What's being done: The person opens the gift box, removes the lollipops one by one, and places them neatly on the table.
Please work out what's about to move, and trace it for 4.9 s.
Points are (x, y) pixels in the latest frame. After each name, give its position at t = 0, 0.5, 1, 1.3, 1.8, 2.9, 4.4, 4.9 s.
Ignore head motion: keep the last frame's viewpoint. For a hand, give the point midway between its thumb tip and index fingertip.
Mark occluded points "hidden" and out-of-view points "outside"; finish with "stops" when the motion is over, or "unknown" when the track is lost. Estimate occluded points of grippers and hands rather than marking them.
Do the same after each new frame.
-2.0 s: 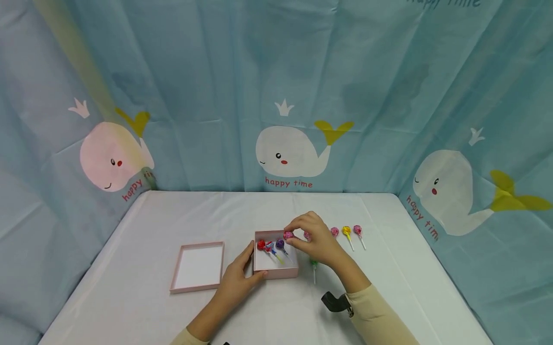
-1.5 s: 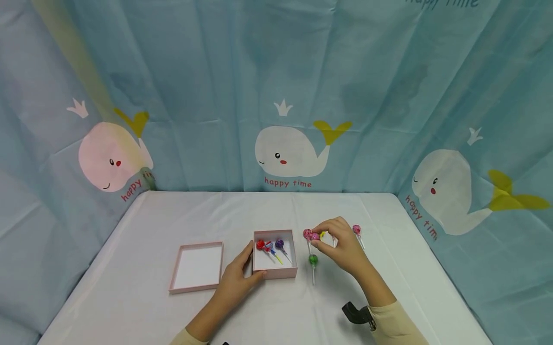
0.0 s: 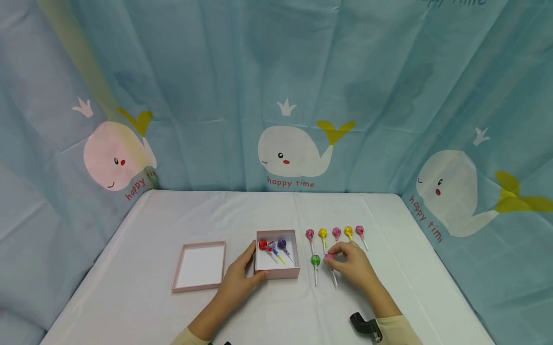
right hand: (322, 260) (322, 262) (322, 263) (321, 263) (322, 263) (322, 260) (281, 231) (260, 243)

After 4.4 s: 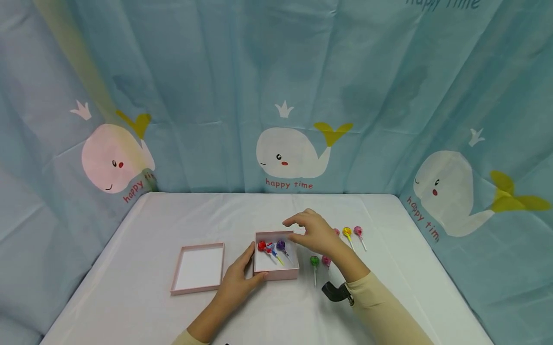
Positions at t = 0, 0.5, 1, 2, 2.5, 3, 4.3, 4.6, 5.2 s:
red lollipop: (263, 246) (263, 246) (263, 246) (260, 257) (261, 253) (264, 244) (307, 232) (321, 236) (339, 244)
right hand: (280, 233) (259, 244) (255, 249) (253, 258) (254, 254) (257, 245) (301, 234) (316, 238) (334, 246)

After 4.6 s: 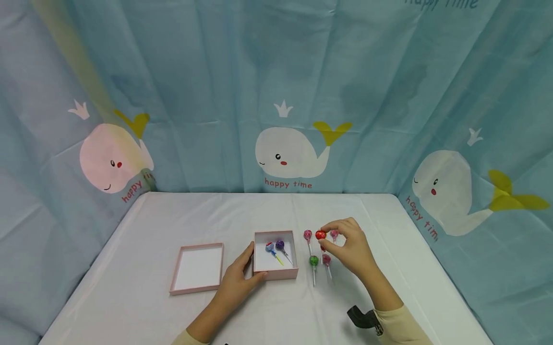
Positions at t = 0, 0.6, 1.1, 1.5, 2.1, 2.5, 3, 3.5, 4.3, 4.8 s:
red lollipop: (321, 236) (338, 243) (340, 247) (339, 253) stops
right hand: (315, 237) (333, 245) (336, 250) (335, 255) (334, 258) (334, 258) (334, 258) (335, 256) (324, 235) (293, 229)

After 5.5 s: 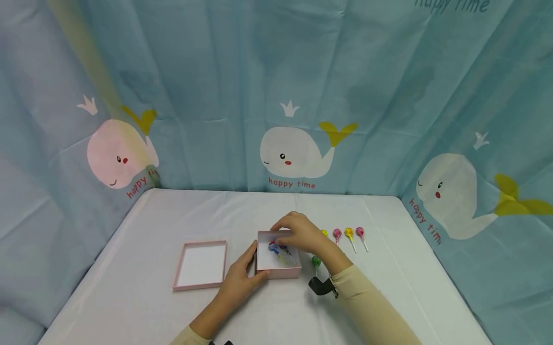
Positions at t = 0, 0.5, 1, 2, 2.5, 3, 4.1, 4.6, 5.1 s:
blue lollipop with yellow stick: (273, 247) (273, 247) (271, 248) (272, 246) (276, 236) (289, 229) (337, 235) (349, 238) (356, 243)
right hand: (268, 238) (265, 248) (265, 251) (264, 248) (269, 237) (283, 231) (331, 236) (345, 239) (351, 244)

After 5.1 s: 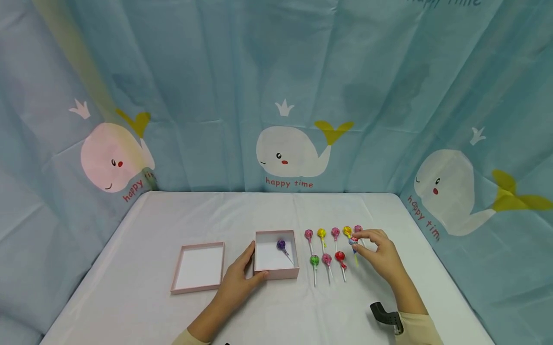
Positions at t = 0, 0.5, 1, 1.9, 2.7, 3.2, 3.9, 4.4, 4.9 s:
blue lollipop with yellow stick: (353, 241) (357, 247) (356, 255) stops
right hand: (349, 243) (353, 247) (352, 255) (351, 256) (351, 249) (336, 237) (290, 235) (278, 242) (272, 249)

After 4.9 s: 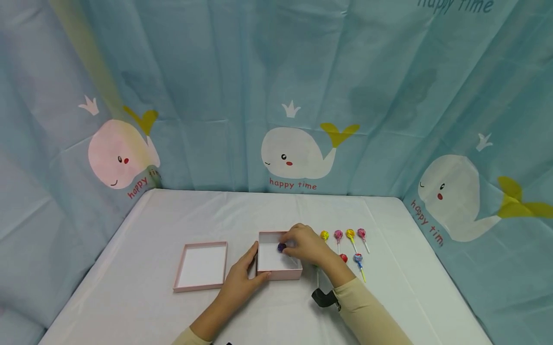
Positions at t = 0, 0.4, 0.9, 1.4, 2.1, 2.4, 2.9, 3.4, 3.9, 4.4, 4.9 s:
purple lollipop: (282, 247) (280, 250) (279, 251) (278, 245) (285, 236) (293, 234) (312, 233) (340, 238) (362, 239) (372, 244) (373, 249)
right hand: (276, 249) (274, 251) (272, 253) (271, 248) (278, 237) (286, 235) (306, 235) (335, 240) (358, 240) (368, 244) (369, 247)

